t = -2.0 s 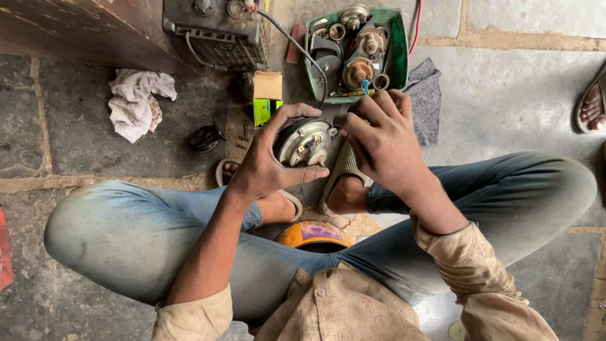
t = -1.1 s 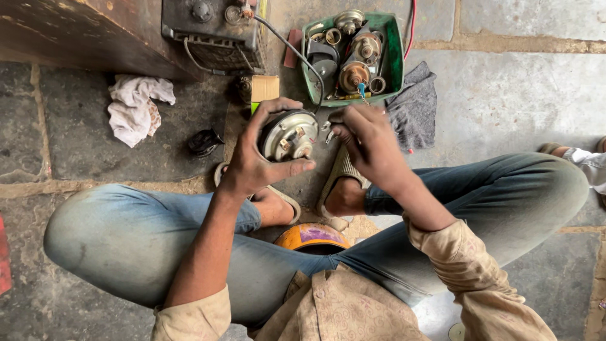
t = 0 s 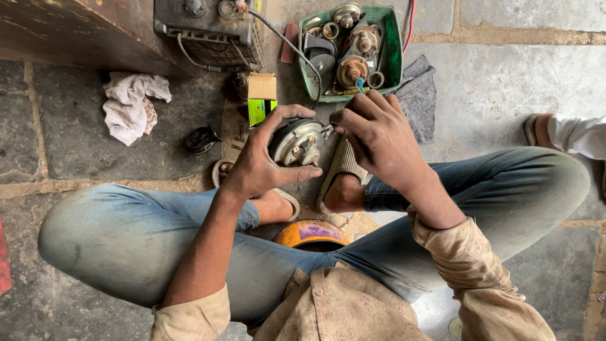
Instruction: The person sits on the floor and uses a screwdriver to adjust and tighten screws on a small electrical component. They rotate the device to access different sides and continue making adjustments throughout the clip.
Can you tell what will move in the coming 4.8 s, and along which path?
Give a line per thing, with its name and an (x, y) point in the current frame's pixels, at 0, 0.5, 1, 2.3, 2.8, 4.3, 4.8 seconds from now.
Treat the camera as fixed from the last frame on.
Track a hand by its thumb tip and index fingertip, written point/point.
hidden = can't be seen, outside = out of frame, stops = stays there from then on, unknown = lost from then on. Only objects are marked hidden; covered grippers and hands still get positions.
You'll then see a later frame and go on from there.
round silver and black vehicle horn: (297, 143) (287, 133) (290, 138) (287, 137) (289, 142) (292, 144) (290, 137)
small metal wrench: (334, 129) (331, 119) (325, 128) (322, 129) (325, 134) (328, 134) (324, 126)
left hand: (318, 177)/(309, 114) (309, 165)/(295, 105) (311, 171)/(300, 110) (306, 171)/(294, 109) (306, 178)/(299, 115) (313, 176)/(302, 116) (311, 169)/(294, 106)
right hand: (341, 135)/(338, 123) (334, 128)/(335, 121) (324, 135)/(326, 137) (319, 135)/(314, 138) (329, 137)/(337, 129) (336, 142)/(338, 133) (329, 130)/(331, 120)

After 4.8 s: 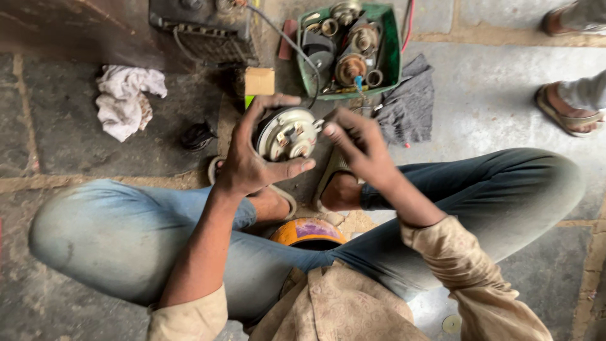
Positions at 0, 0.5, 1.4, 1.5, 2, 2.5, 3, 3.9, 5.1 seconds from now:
round silver and black vehicle horn: (287, 134) (294, 145) (293, 141) (288, 135) (296, 151) (291, 141) (294, 146) (293, 131) (304, 134)
small metal wrench: (322, 124) (329, 133) (327, 130) (322, 124) (327, 141) (324, 130) (329, 137) (327, 122) (346, 119)
left hand: (308, 167)/(291, 103) (318, 177)/(306, 117) (317, 172)/(299, 110) (311, 163)/(292, 104) (315, 183)/(307, 125) (312, 169)/(293, 111) (313, 176)/(303, 117) (316, 156)/(299, 104) (308, 132)/(289, 114)
right hand: (327, 128)/(328, 118) (325, 137)/(334, 135) (329, 126)/(336, 113) (327, 126)/(323, 137) (338, 150)/(339, 142) (327, 132)/(342, 135) (331, 140)/(347, 134) (332, 122)/(350, 124) (356, 98)/(358, 114)

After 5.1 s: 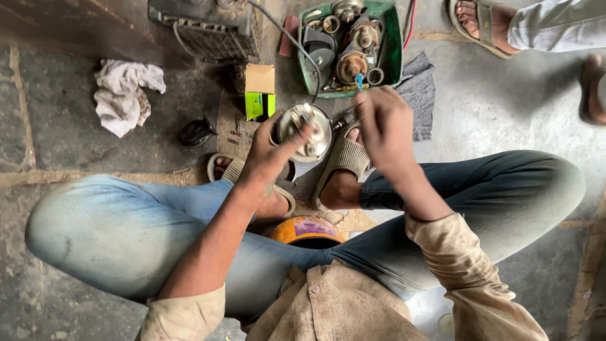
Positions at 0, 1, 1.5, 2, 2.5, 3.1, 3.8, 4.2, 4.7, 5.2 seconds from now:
round silver and black vehicle horn: (304, 133) (297, 114) (299, 126) (293, 121) (280, 117) (284, 120) (281, 117) (287, 120) (288, 120) (291, 123)
small metal wrench: (347, 117) (332, 127) (331, 137) (331, 129) (323, 126) (322, 131) (325, 125) (322, 128) (325, 126) (330, 129)
left hand: (309, 131)/(289, 112) (301, 133)/(297, 105) (291, 131)/(305, 123) (293, 134)/(303, 122) (285, 132)/(291, 115) (290, 134)/(296, 120) (290, 133)/(293, 115) (297, 141)/(302, 121) stops
right hand: (358, 97)/(359, 113) (336, 127)/(345, 124) (334, 135)/(340, 129) (342, 132)/(341, 127) (329, 130)/(335, 125) (317, 144)/(321, 142) (324, 134)/(330, 137) (320, 137)/(317, 128) (324, 131)/(330, 127) (337, 135)/(337, 124)

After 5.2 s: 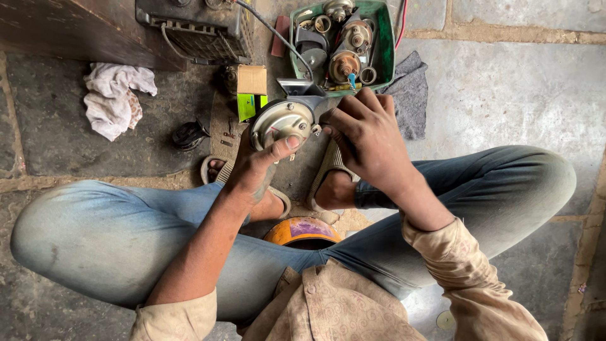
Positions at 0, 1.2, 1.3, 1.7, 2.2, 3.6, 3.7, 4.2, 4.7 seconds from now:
round silver and black vehicle horn: (283, 124) (280, 124) (282, 124) (275, 121) (269, 117) (273, 119) (279, 122) (298, 131) (289, 125)
small metal wrench: (322, 129) (316, 129) (317, 129) (312, 126) (313, 118) (315, 123) (315, 127) (329, 117) (317, 119)
left hand: (291, 143)/(294, 122) (287, 147)/(292, 123) (291, 146)/(295, 125) (283, 139)/(286, 116) (279, 133)/(280, 113) (284, 142)/(287, 116) (291, 143)/(297, 118) (316, 153)/(305, 111) (301, 140)/(292, 113)
right hand: (329, 135)/(329, 124) (327, 135)/(331, 128) (323, 137)/(328, 127) (321, 131)/(327, 128) (312, 125)/(325, 133) (321, 133)/(325, 123) (322, 133)/(324, 121) (341, 124)/(326, 102) (316, 128)/(322, 121)

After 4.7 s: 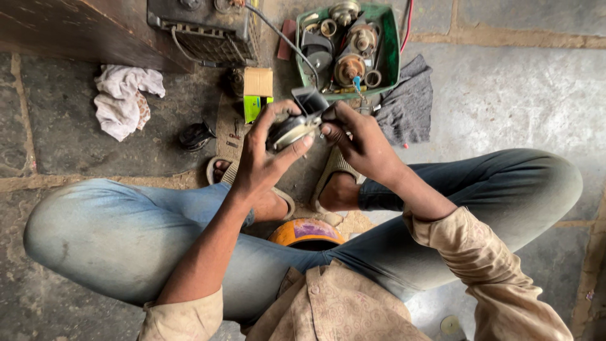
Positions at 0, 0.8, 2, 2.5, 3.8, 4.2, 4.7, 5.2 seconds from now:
right hand: (321, 129)/(327, 123) (336, 120)/(338, 112) (318, 128)/(325, 119) (327, 130)/(313, 119) (336, 126)/(324, 113) (335, 129)/(325, 116) (325, 126)/(334, 119) (323, 125)/(334, 116)

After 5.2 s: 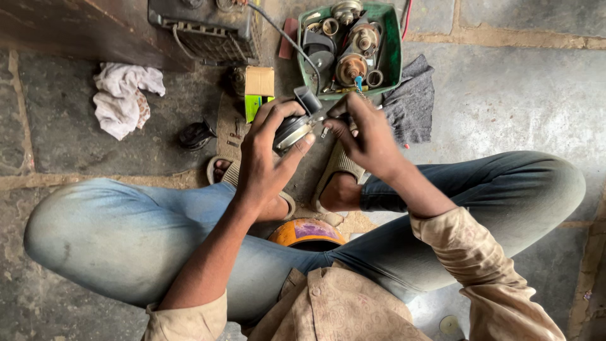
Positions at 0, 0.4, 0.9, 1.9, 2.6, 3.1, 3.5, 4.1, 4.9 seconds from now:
right hand: (325, 125)/(337, 116) (319, 127)/(327, 120) (337, 131)/(333, 121) (326, 123)/(337, 116) (329, 131)/(343, 124) (336, 135)/(337, 125) (328, 124)/(341, 116) (326, 128)/(339, 119) (333, 122)/(346, 104)

